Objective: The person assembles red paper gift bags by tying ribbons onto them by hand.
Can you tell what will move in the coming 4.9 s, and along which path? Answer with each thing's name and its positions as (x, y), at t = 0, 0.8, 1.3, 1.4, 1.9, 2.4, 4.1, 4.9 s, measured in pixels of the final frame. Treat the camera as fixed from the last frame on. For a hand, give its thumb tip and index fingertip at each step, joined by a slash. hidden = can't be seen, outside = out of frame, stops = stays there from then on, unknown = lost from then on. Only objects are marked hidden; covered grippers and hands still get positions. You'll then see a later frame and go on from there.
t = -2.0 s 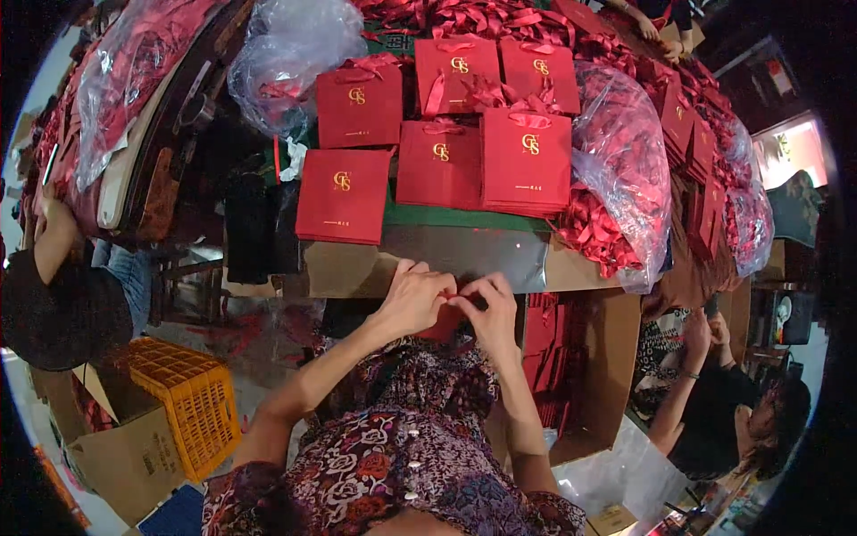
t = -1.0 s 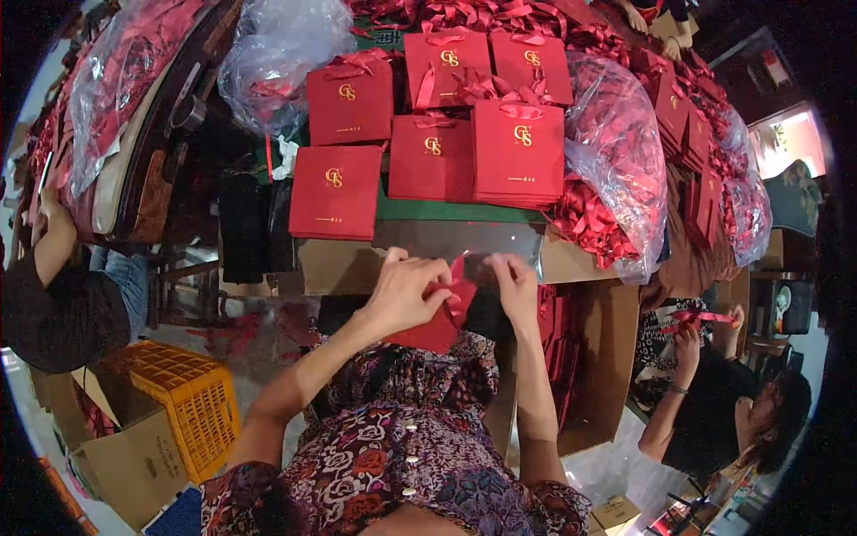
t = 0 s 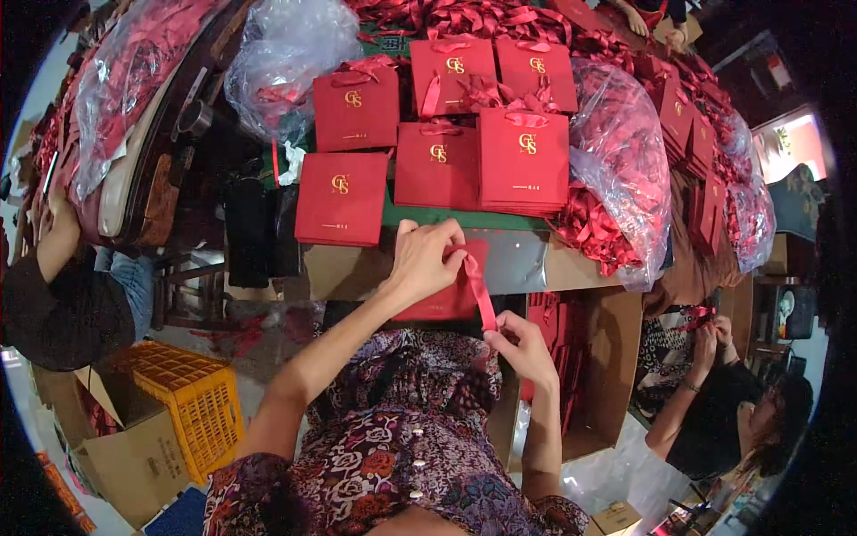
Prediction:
red paper gift bag: (442, 281) (448, 270) (448, 270) (448, 270) (455, 280) (456, 284) (446, 301) (447, 312)
red satin ribbon: (479, 292) (475, 299) (491, 273) (492, 273) (487, 264) (482, 260) (455, 271) (454, 308)
left hand: (463, 253)/(457, 244) (437, 314)/(437, 305) (430, 300)/(432, 280) (429, 297)/(430, 278) (424, 292)/(420, 266) (432, 272)/(433, 245) (427, 282)/(433, 270) (439, 302)/(437, 295)
right hand: (486, 331)/(491, 333) (491, 290)/(498, 290) (448, 307)/(451, 294) (450, 306)/(452, 296) (449, 283)/(457, 278) (450, 272)/(459, 270) (442, 282)/(455, 270) (451, 290)/(450, 286)

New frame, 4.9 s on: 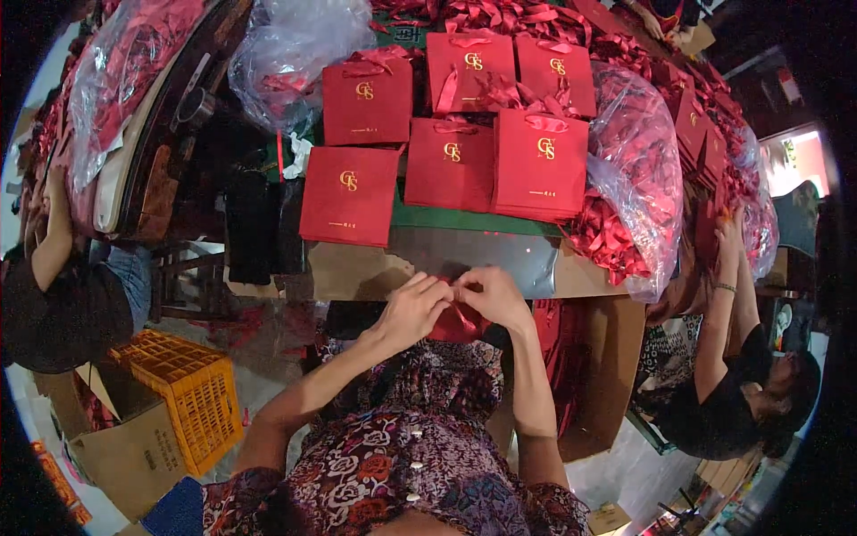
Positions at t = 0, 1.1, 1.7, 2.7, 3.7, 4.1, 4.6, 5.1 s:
red paper gift bag: (453, 315) (449, 317) (452, 313) (475, 321) (440, 314) (423, 302) (440, 289) (446, 291)
red satin ribbon: (459, 311) (456, 302) (458, 311) (492, 303) (500, 284) (489, 279) (457, 217) (451, 218)
red satin ribbon: hidden hidden hidden hidden hidden hidden (580, 250) (550, 261)
left hand: (445, 305)/(443, 298) (453, 281)/(443, 277) (460, 265)/(456, 260) (435, 309)/(423, 281) (422, 331)/(421, 302) (399, 314)/(397, 292) (429, 326)/(458, 291) (450, 277)/(458, 247)
right hand: (457, 292)/(456, 288) (477, 260)/(488, 261) (476, 265)/(481, 263) (508, 293)/(507, 298) (531, 269)/(523, 272) (535, 263)/(532, 259) (569, 258)/(573, 256) (497, 311)/(505, 307)

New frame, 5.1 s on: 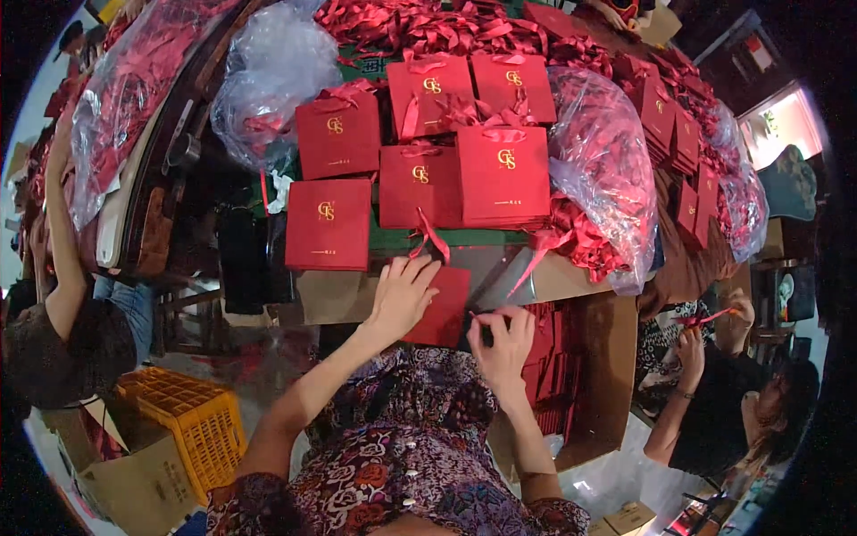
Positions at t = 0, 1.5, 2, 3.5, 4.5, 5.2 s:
red satin ribbon: (428, 237) (427, 261) (445, 273) (448, 250) (457, 255) (457, 255)
red satin ribbon: (528, 268) (449, 294) (466, 315) (464, 284) (459, 315) (479, 290)
left hand: (433, 294)/(437, 264) (434, 299)/(441, 287) (448, 310)/(459, 303) (465, 312)/(452, 286) (436, 321)/(433, 314) (428, 305)/(428, 302)
right hand: (480, 322)/(487, 317) (450, 298)/(459, 292) (469, 300)/(470, 298) (474, 291)/(473, 296) (470, 309)/(481, 292) (442, 313)/(447, 305)

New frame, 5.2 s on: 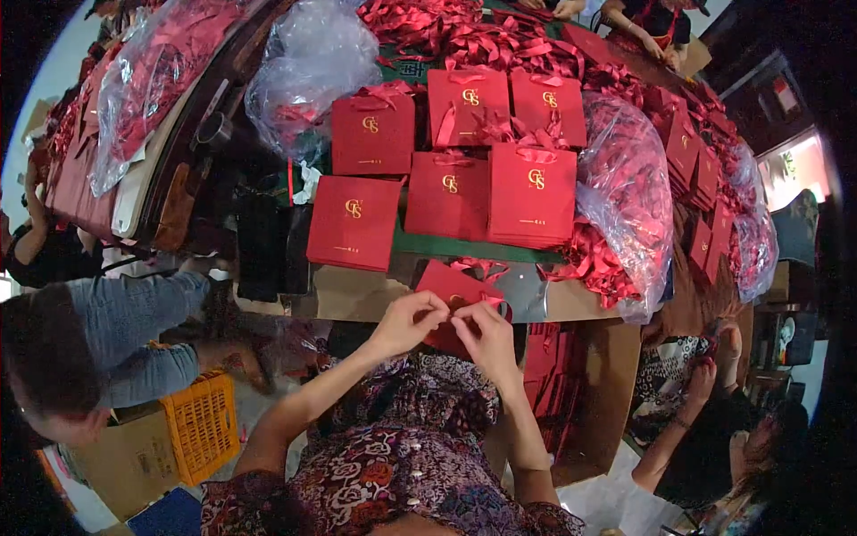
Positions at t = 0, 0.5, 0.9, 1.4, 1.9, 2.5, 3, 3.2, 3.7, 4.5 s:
red paper gift bag: (453, 307) (452, 314) (454, 318) (460, 318) (462, 318) (466, 327) (462, 323) (455, 324) (453, 324) (463, 326)
red satin ribbon: (493, 303) (488, 288) (465, 288) (460, 292) (458, 292) (467, 317) (467, 300) (469, 314) (474, 306) (479, 289)
left hand: (442, 313)/(442, 309) (438, 288)/(445, 266) (442, 294)/(445, 279) (444, 291)/(446, 283) (442, 296)/(447, 289) (448, 307)/(452, 303) (456, 297)/(448, 287) (449, 285)/(441, 273) (465, 280)/(452, 270) (471, 288)/(468, 273)
right hand: (455, 322)/(460, 315) (458, 297)/(465, 294) (456, 296)/(464, 294) (456, 292)/(468, 289) (458, 300)/(469, 287) (464, 294)/(464, 296) (468, 268)/(468, 268) (498, 267)/(498, 267) (497, 282)/(508, 285) (484, 283)/(483, 278)

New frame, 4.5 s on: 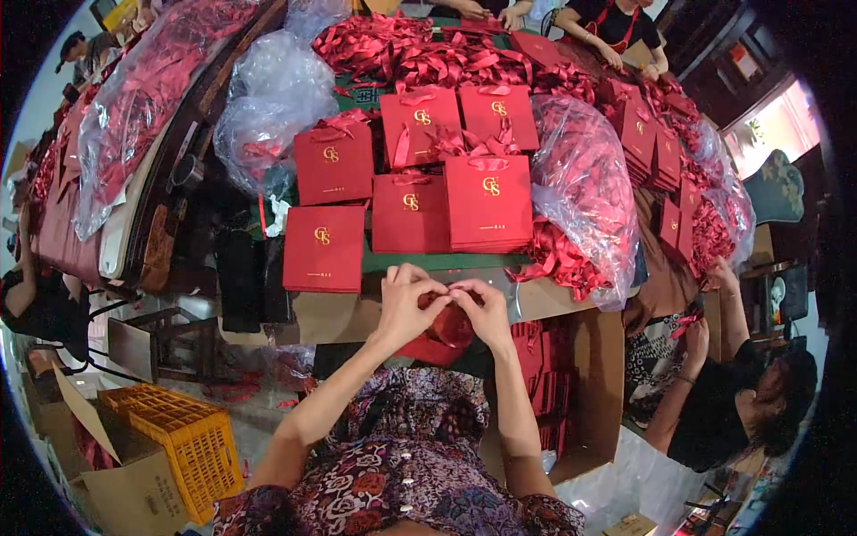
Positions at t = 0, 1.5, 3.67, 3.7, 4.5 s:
red paper gift bag: (439, 335) (411, 211) (405, 222) stops
red satin ribbon: (449, 297) (408, 178) (400, 188) stops
left hand: (443, 299)/(439, 285) (402, 204)/(368, 174) outside outside outside
right hand: (455, 292)/(454, 288) (462, 317)/(459, 313) unknown

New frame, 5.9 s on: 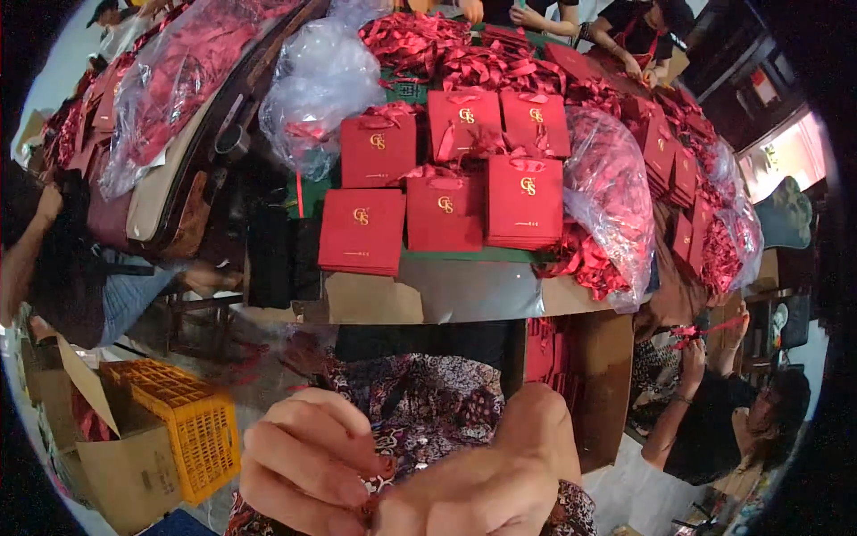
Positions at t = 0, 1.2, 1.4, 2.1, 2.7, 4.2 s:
red paper gift bag: (362, 229) (362, 229) (364, 228) (437, 283) (463, 303) (464, 309)
red satin ribbon: hidden hidden hidden hidden (561, 268) (543, 285)
left hand: outside/(343, 522) (308, 208)/(305, 192) (316, 209)/(309, 190) (402, 300)/(392, 267) (449, 318)/(455, 295) (461, 301)/(469, 289)
right hand: outside (397, 270)/(417, 261) (390, 260)/(410, 256) (463, 311)/(470, 310) (535, 277)/(542, 270) (478, 298)/(493, 301)

